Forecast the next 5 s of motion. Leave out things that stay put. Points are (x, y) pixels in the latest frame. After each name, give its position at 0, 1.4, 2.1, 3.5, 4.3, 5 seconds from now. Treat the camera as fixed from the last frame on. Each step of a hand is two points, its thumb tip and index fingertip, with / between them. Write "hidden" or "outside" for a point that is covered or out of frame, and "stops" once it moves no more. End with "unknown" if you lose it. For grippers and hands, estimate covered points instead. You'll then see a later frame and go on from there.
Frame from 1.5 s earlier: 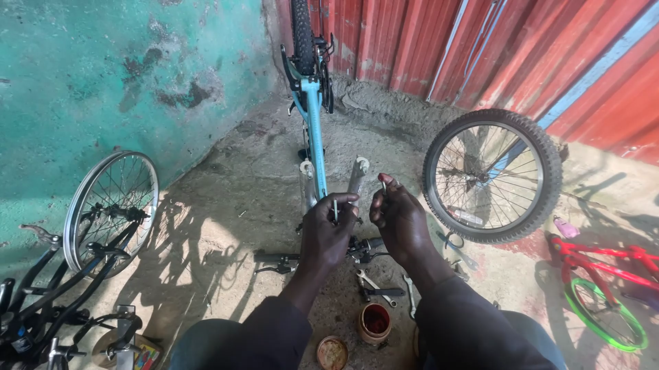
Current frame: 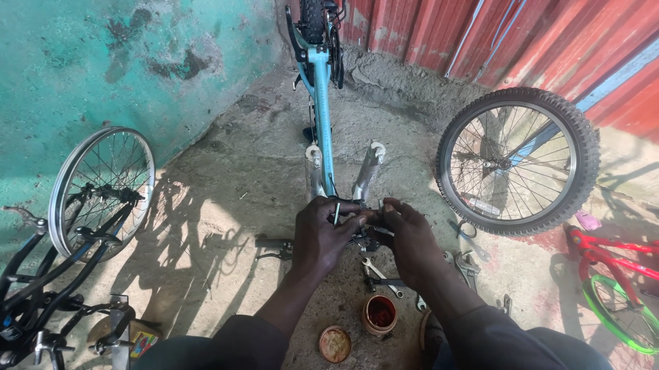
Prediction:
black folding hex key multi-tool: (336, 218) (324, 213) (332, 215) (329, 226) stops
small metal bolt: (375, 211) (345, 208) (356, 212) (358, 208) stops
left hand: (365, 218)/(361, 210) (344, 214)/(341, 208) (353, 219)/(352, 206) (357, 212)/(351, 205) (356, 204)/(351, 211) (358, 208)/(355, 202)
right hand: (388, 209)/(384, 204) (409, 185)/(389, 180) (362, 220)/(374, 175) (367, 227)/(360, 208) (366, 216)/(365, 206) (371, 211)/(367, 207)

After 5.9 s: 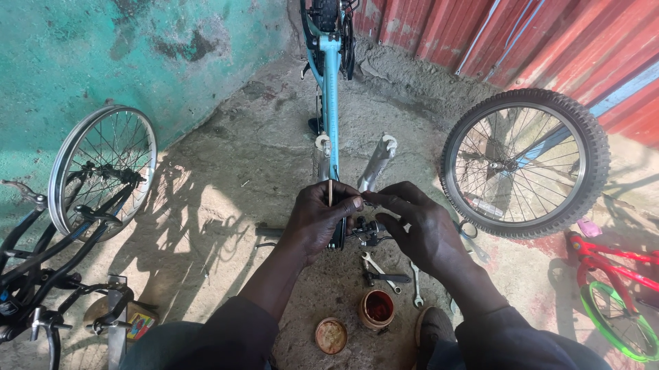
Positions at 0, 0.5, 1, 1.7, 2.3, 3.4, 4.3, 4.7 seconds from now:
left hand: (362, 200)/(359, 196) (360, 204)/(357, 196) (363, 204)/(357, 196) (359, 202)/(357, 195) (361, 206)/(360, 199) (359, 203)/(357, 198) (358, 202)/(355, 193) (347, 194)/(343, 187)
right hand: (378, 216)/(366, 197) (387, 211)/(376, 197) (378, 216)/(367, 200) (378, 218)/(373, 206) (376, 225)/(373, 204) (377, 219)/(368, 198) (392, 206)/(369, 193) (390, 206)/(367, 194)

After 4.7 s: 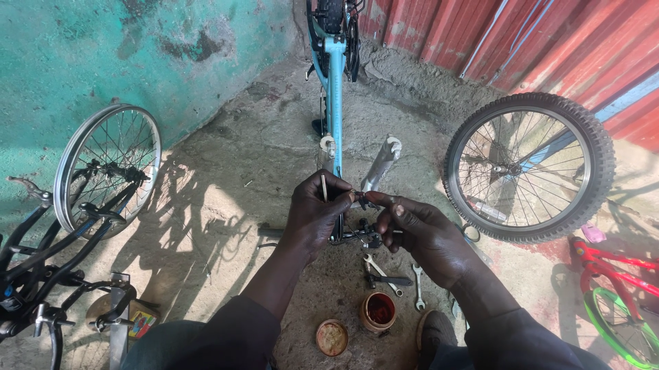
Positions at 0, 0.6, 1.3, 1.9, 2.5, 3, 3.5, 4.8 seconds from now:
black folding hex key multi-tool: (336, 220) (357, 243) (359, 243) (355, 234) (357, 235) (358, 235) (359, 235) (366, 242)
small metal bolt: (359, 195) (376, 207) (388, 225) (389, 224) (389, 222) (389, 222) (391, 220) hidden
left hand: (351, 195)/(347, 187) (375, 204)/(368, 206) (369, 204)/(370, 208) (361, 188)/(366, 195) (361, 188)/(368, 195) (361, 187)/(368, 194) (364, 190)/(369, 196) (356, 202)/(369, 207)
right hand: (394, 207)/(371, 195) (377, 213)/(377, 202) (389, 229)/(394, 227) (384, 226)/(390, 224) (383, 226)/(390, 223) (386, 226)/(388, 228) (396, 221)/(378, 230) (365, 246)/(360, 255)

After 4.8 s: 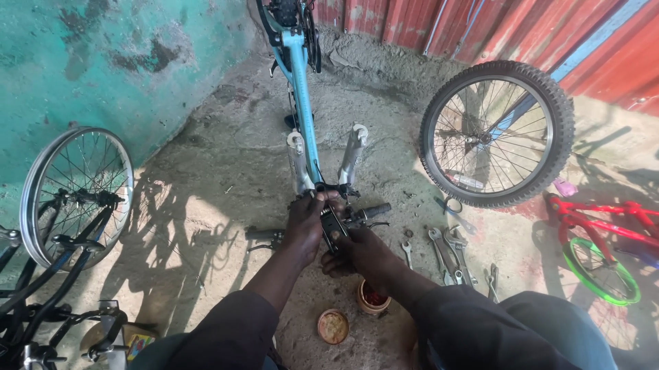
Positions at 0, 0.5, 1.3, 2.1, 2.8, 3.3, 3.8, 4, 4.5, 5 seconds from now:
black folding hex key multi-tool: (333, 228) (336, 196) (295, 195) hidden hidden (237, 169) (232, 159) (245, 199) (342, 255) (348, 248)
dirty yellow-brown rag: hidden hidden (462, 200) (261, 146) (312, 195) (282, 150) (278, 166) (280, 181) stops
left hand: (319, 191)/(334, 194) (344, 147)/(354, 163) (321, 150)/(320, 171) (270, 119)/(274, 147) (292, 210)/(293, 215) (215, 112)/(226, 130) (245, 149)/(232, 154) (247, 144)/(264, 173) (341, 212)/(346, 216) (346, 223)/(349, 220)
right hand: (329, 231)/(328, 241) (328, 163)/(324, 131) (375, 180)/(385, 172) (267, 87)/(282, 120) (357, 163)/(362, 148) (322, 159)/(314, 131) (319, 166)/(309, 154) (329, 186)/(323, 169) (338, 244)/(333, 253) (337, 241)/(341, 248)

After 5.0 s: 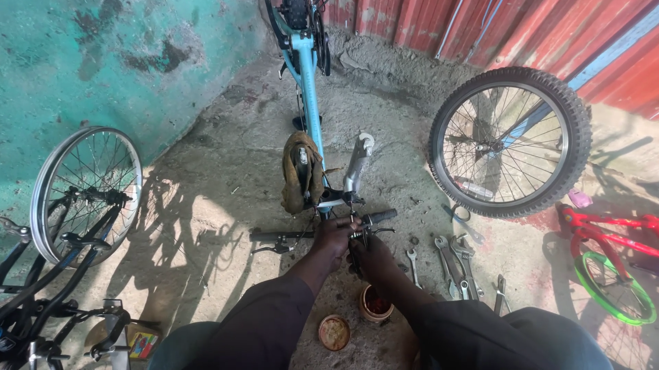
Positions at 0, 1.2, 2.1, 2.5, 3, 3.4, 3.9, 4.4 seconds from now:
left hand: (358, 222)/(361, 219) (359, 214)/(357, 216) (364, 228)/(357, 242) (364, 235)/(358, 230) (340, 220)/(343, 235) (361, 223)/(354, 236) (345, 219)/(352, 231) (337, 226)/(341, 231)
right hand: (348, 240)/(352, 248) (355, 254)/(363, 253) (360, 247)/(353, 254) (365, 234)/(339, 251) (370, 247)/(354, 250) (348, 247)/(349, 257) (368, 240)/(345, 255) (349, 242)/(345, 249)

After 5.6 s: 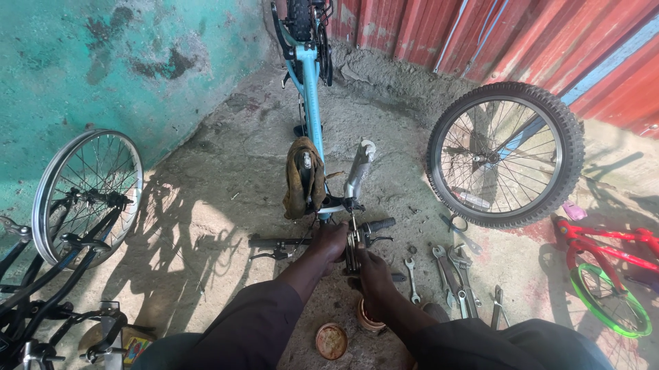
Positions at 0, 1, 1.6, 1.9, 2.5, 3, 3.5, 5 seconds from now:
black folding hex key multi-tool: (353, 251) (356, 249) (361, 247) (355, 248) (359, 246) (362, 251) (365, 243) hidden
left hand: (344, 220)/(350, 239) (341, 221)/(349, 234) (345, 219)/(354, 231) (343, 222)/(344, 236) (348, 224)/(350, 236) (361, 230)/(368, 237) (354, 217)/(358, 232) (381, 312)/(367, 290)
right hand: (360, 245)/(343, 257) (368, 240)/(344, 256) (366, 237)/(353, 255) (360, 245)/(351, 253) (347, 252)/(360, 249) (374, 246)/(354, 254) (348, 253)/(369, 247) (366, 271)/(382, 265)

